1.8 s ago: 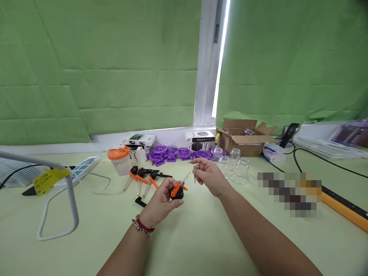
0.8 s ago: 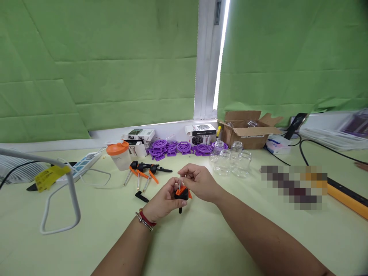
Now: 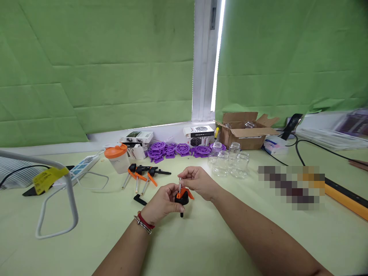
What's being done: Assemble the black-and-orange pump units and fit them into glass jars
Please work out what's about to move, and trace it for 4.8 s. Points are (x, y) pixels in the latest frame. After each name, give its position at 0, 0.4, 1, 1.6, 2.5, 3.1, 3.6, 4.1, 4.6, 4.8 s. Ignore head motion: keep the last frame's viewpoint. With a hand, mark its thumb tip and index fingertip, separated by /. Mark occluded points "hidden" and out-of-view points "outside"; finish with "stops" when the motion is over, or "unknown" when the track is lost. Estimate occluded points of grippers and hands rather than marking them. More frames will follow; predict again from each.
black-and-orange pump head with metal tube: (182, 197) (182, 197) (180, 196) (177, 192) (137, 171) (130, 170) (141, 171) (164, 176) (167, 177) (168, 177)
black plastic nozzle piece: (140, 200) (140, 200) (140, 200) (140, 200) (138, 202) (136, 203) (166, 204) (186, 188) stops
left hand: (187, 211)/(185, 193) (186, 206)/(188, 193) (182, 199)/(186, 189) (180, 193)/(179, 180) (141, 170)/(135, 171) (133, 169)/(126, 170) (146, 171)/(140, 170) (168, 177)/(162, 174) (171, 177)/(163, 176) (172, 178)/(164, 176)
right hand: (180, 182)/(181, 178) (180, 182)/(181, 179) (179, 187)/(174, 189) (183, 190)/(176, 192) (141, 214)/(145, 209) (135, 217)/(137, 209) (177, 209)/(176, 216) (189, 187)/(184, 187) stops

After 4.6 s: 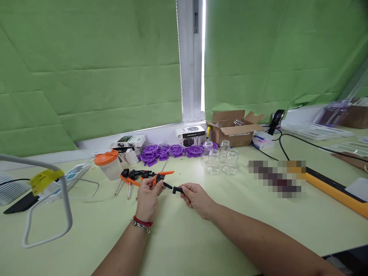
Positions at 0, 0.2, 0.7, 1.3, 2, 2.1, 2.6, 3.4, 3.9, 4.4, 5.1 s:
black-and-orange pump head with metal tube: (159, 179) (160, 180) (163, 181) (165, 183) (163, 183) (163, 183) (162, 184) (164, 184) (165, 183) (164, 182) (168, 177)
left hand: (163, 180)/(156, 179) (164, 180)/(157, 179) (167, 182)/(160, 178) (171, 186)/(162, 179) (168, 187)/(161, 178) (168, 187)/(160, 179) (168, 188)/(161, 180) (170, 188)/(163, 180) (171, 187)/(167, 180) (170, 186)/(165, 176) (182, 196)/(168, 173)

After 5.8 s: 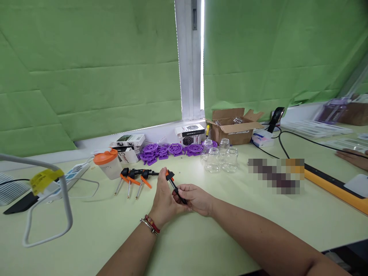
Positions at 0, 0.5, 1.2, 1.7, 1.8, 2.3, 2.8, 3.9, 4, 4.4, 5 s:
black-and-orange pump head with metal tube: (170, 176) (170, 176) (171, 177) (171, 178) (170, 178) (170, 179) (168, 177) (165, 191) (165, 191) (165, 191) (169, 193)
black plastic nozzle piece: (181, 196) (181, 197) (182, 196) (182, 197) (182, 197) (182, 196) (182, 196) (184, 190) (184, 189) (181, 190) (180, 191)
left hand: (187, 205)/(169, 170) (188, 202)/(169, 169) (187, 201)/(170, 169) (187, 202)/(171, 171) (188, 203)/(171, 171) (187, 201)/(171, 172) (181, 194)/(165, 168) (171, 188)/(174, 189) (171, 187)/(174, 189) (171, 188)/(170, 192) (173, 189)/(173, 194)
right hand: (179, 191)/(175, 196) (179, 190)/(175, 196) (180, 190)/(175, 196) (180, 189)/(176, 196) (180, 189)/(176, 196) (179, 189)/(176, 196) (178, 187)/(177, 197) (183, 195)/(182, 189) (181, 194)/(182, 190) (180, 192)/(185, 198) (180, 194)/(186, 198)

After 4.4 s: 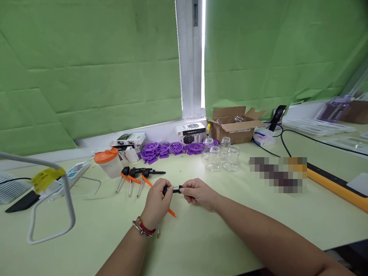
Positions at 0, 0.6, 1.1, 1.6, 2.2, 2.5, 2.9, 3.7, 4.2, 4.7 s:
black-and-orange pump head with metal tube: (166, 190) (169, 192) (165, 189) (167, 188) (170, 184) (174, 187) (174, 187) (175, 187) (172, 186) (163, 182)
black plastic nozzle piece: (182, 189) (181, 190) (180, 190) (182, 188) (183, 190) (189, 199) (188, 199) (186, 200) (182, 196) (174, 191)
left hand: (172, 187)/(171, 191) (174, 188)/(174, 193) (169, 193)/(166, 181) (170, 182)/(168, 183) (191, 204)/(169, 175) (198, 206)/(172, 176) (192, 202)/(173, 175) (191, 203)/(173, 175) (188, 200)/(170, 173) (181, 192)/(160, 171)
right hand: (181, 191)/(186, 197) (181, 193)/(187, 197) (179, 192)/(182, 197) (181, 190)/(184, 195) (179, 190)/(184, 194) (179, 196)/(182, 197) (179, 196)/(181, 197) (178, 195)/(181, 197) (183, 183)/(181, 188) (181, 173)/(180, 171)

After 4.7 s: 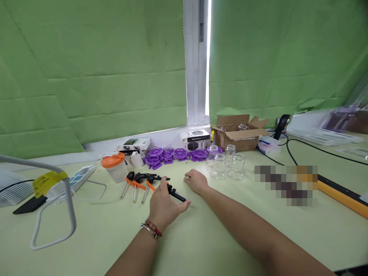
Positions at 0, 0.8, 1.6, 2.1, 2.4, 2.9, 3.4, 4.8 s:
black-and-orange pump head with metal tube: (169, 189) (169, 192) (173, 197) (175, 200) (175, 201) (175, 201) (175, 200) (168, 192)
black plastic nozzle piece: (180, 198) (177, 198) (181, 204) (181, 207) (182, 208) (181, 206) (182, 205) (174, 198)
left hand: (187, 200)/(166, 177) (183, 201)/(171, 180) (186, 210)/(177, 185) (187, 214)/(180, 188) (186, 215)/(181, 189) (186, 214)/(180, 189) (186, 213)/(180, 189) (179, 201)/(170, 182)
right hand: (186, 179)/(185, 178) (182, 191)/(180, 195) (184, 200)/(182, 204) (186, 202)/(182, 206) (185, 203)/(184, 208) (184, 204)/(185, 205) (183, 204)/(183, 202) (184, 207)/(180, 197)

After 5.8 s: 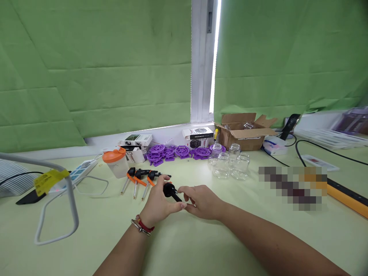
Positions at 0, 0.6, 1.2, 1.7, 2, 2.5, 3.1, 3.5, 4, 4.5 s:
black-and-orange pump head with metal tube: (168, 189) (169, 190) (171, 190) (170, 188) (169, 186) (174, 178) (172, 178) (171, 176) stops
black plastic nozzle piece: (177, 198) (178, 199) (179, 201) (180, 201) (179, 194) (185, 183) (186, 180) (183, 177) (180, 174) (183, 174)
left hand: (184, 203)/(172, 180) (184, 204)/(172, 181) (187, 210)/(174, 182) (187, 209)/(173, 179) (186, 205)/(170, 174) (172, 188)/(165, 178) (145, 181)/(143, 177) (163, 182)/(164, 185) (167, 191)/(167, 190) (167, 188)/(166, 185)
right hand: (186, 205)/(180, 194) (187, 203)/(181, 194) (187, 202)/(188, 202) (181, 197)/(186, 207) (180, 198)/(182, 207) (188, 185)/(188, 191) (190, 181)/(186, 181) (187, 175)/(187, 184) (183, 171)/(184, 175) (190, 167)/(189, 161)

